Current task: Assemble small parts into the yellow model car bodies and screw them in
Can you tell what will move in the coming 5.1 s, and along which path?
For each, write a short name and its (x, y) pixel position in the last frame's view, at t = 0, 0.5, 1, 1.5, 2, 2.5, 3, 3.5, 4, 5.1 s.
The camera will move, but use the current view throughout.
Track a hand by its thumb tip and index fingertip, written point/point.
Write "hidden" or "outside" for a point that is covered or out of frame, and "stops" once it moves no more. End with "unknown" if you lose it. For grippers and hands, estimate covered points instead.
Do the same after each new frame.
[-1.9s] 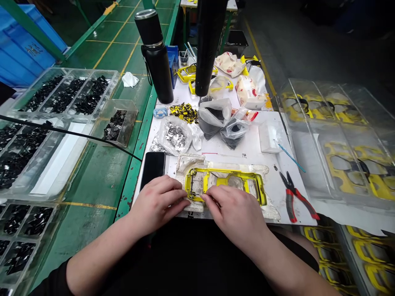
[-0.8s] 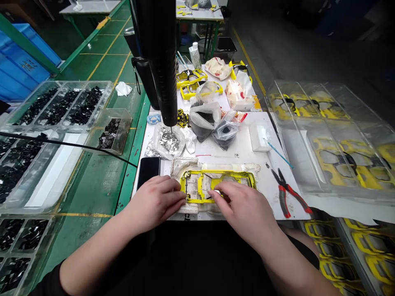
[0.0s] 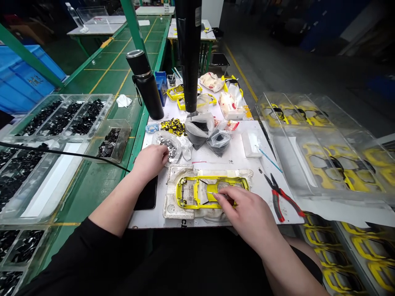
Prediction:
black electric screwdriver: (189, 48) (189, 48) (189, 48) (189, 48) (189, 48) (189, 48) (189, 48) (189, 48) (189, 48) (274, 156)
metal tweezers: (215, 194) (214, 194) (214, 191) (201, 196) (200, 197) (197, 186) (193, 183) (193, 183) (264, 178) (282, 206)
small silver part: hidden (169, 151) (177, 165) (191, 195) (192, 196) (189, 184) (185, 182) (185, 181) hidden hidden
left hand: (166, 156)/(167, 157) (166, 154)/(170, 152) (175, 165)/(174, 164) (187, 197)/(193, 196) (188, 197)/(194, 196) (176, 186)/(175, 186) (178, 190)/(179, 190) (179, 191)/(183, 186) (179, 189)/(182, 185) (233, 133)/(221, 137)
right hand: (217, 194)/(219, 197) (215, 194)/(217, 197) (215, 191)/(215, 193) (206, 198)/(204, 196) (205, 197)/(201, 198) (200, 185)/(202, 190) (195, 184)/(199, 190) (195, 183)/(201, 191) (271, 185)/(268, 181) (340, 144)/(285, 103)

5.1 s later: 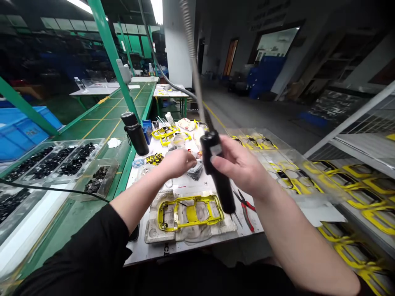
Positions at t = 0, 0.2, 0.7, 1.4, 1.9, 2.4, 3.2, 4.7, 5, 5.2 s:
black electric screwdriver: (218, 173) (230, 189) (239, 210) (251, 217) (263, 228) (256, 222) (253, 216) (273, 188) (257, 200) (245, 210)
left hand: (198, 161)/(193, 164) (199, 166)/(195, 163) (195, 166)/(192, 165) (141, 198)/(138, 199) (141, 203)/(139, 200) (140, 203)/(137, 200) (198, 170)/(195, 165) (194, 235)/(197, 234) (183, 235)/(183, 234) (180, 236)/(181, 234)
right hand: (210, 161)/(203, 145) (225, 195)/(212, 183) (224, 209)/(223, 201) (237, 224)/(235, 216) (264, 250)/(255, 240) (249, 236)/(244, 227) (235, 216)/(233, 210) (312, 174)/(239, 182) unknown

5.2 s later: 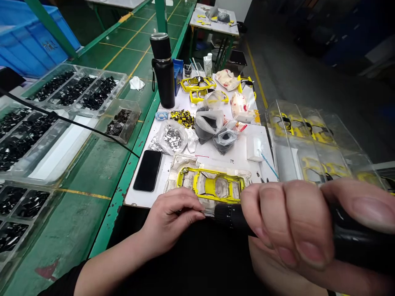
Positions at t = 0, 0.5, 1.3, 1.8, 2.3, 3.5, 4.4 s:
black electric screwdriver: (321, 229) (253, 157) (197, 131) (190, 134) (189, 138) (192, 133) (190, 132)
left hand: (204, 213)/(207, 213) (188, 201)/(179, 191) (184, 196)/(180, 190) stops
right hand: (379, 290)/(260, 198) (300, 156)/(221, 145) (188, 136)/(182, 130) (181, 138)/(177, 134) (167, 159)/(171, 148) (169, 142)/(176, 144) (164, 145)/(174, 144)

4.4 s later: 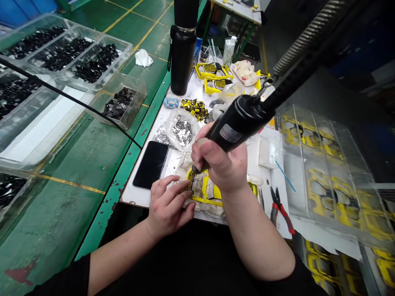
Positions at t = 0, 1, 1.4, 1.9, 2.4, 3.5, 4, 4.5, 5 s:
black electric screwdriver: (231, 130) (235, 133) outside outside (393, 284) hidden hidden (304, 225) (238, 168)
left hand: (191, 200)/(192, 195) (191, 199)/(191, 195) (189, 198)/(191, 195) (231, 162)/(229, 162) unknown
right hand: (196, 143)/(199, 141) (202, 134)/(203, 145) (381, 187)/(315, 163) (360, 267)/(331, 230) (357, 285)/(330, 246) unknown

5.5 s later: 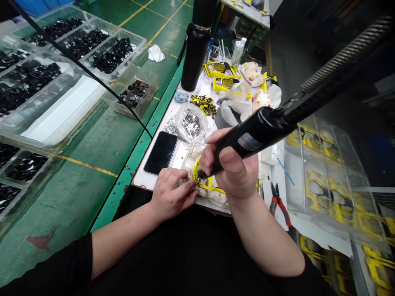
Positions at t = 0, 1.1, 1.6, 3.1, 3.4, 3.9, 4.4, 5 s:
yellow model car body: (221, 182) (221, 182) (221, 182) (221, 182) (221, 182) (221, 182) (240, 187) (256, 238)
black electric screwdriver: (244, 141) (244, 143) (245, 141) (246, 137) (253, 142) (314, 13) stops
left hand: (195, 189)/(196, 182) (195, 188)/(197, 182) (194, 189)/(198, 181) (194, 189)/(198, 180) (193, 188)/(198, 180) (191, 185)/(198, 178) (240, 215)/(227, 165) (267, 193)/(274, 202)
right hand: (220, 151)/(211, 143) (207, 160)/(207, 150) (210, 154)/(207, 144) (211, 149)/(211, 150) (221, 146)/(217, 152) (224, 176)/(228, 149) (251, 227)/(254, 173) (269, 215)/(280, 203)

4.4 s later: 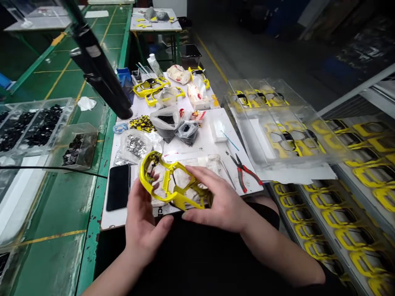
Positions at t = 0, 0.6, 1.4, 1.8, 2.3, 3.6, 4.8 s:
yellow model car body: (177, 186) (209, 222) (216, 222) (216, 223) (218, 221) (223, 221) (217, 222)
red-handled pliers: (243, 171) (243, 173) (246, 196) (229, 192) (229, 192) (228, 190) (234, 206)
left hand: (169, 213)/(149, 176) (189, 181)/(215, 181) (209, 203)/(205, 172) (214, 210)/(203, 174) (224, 208)/(210, 177) (241, 210)/(216, 176) (214, 228)/(205, 180)
right hand: (182, 218)/(183, 167) (242, 186)/(248, 170) (248, 203)/(242, 194) (233, 202)/(226, 189) (230, 201)/(226, 190) (230, 198)/(231, 196) (233, 211)/(227, 195)

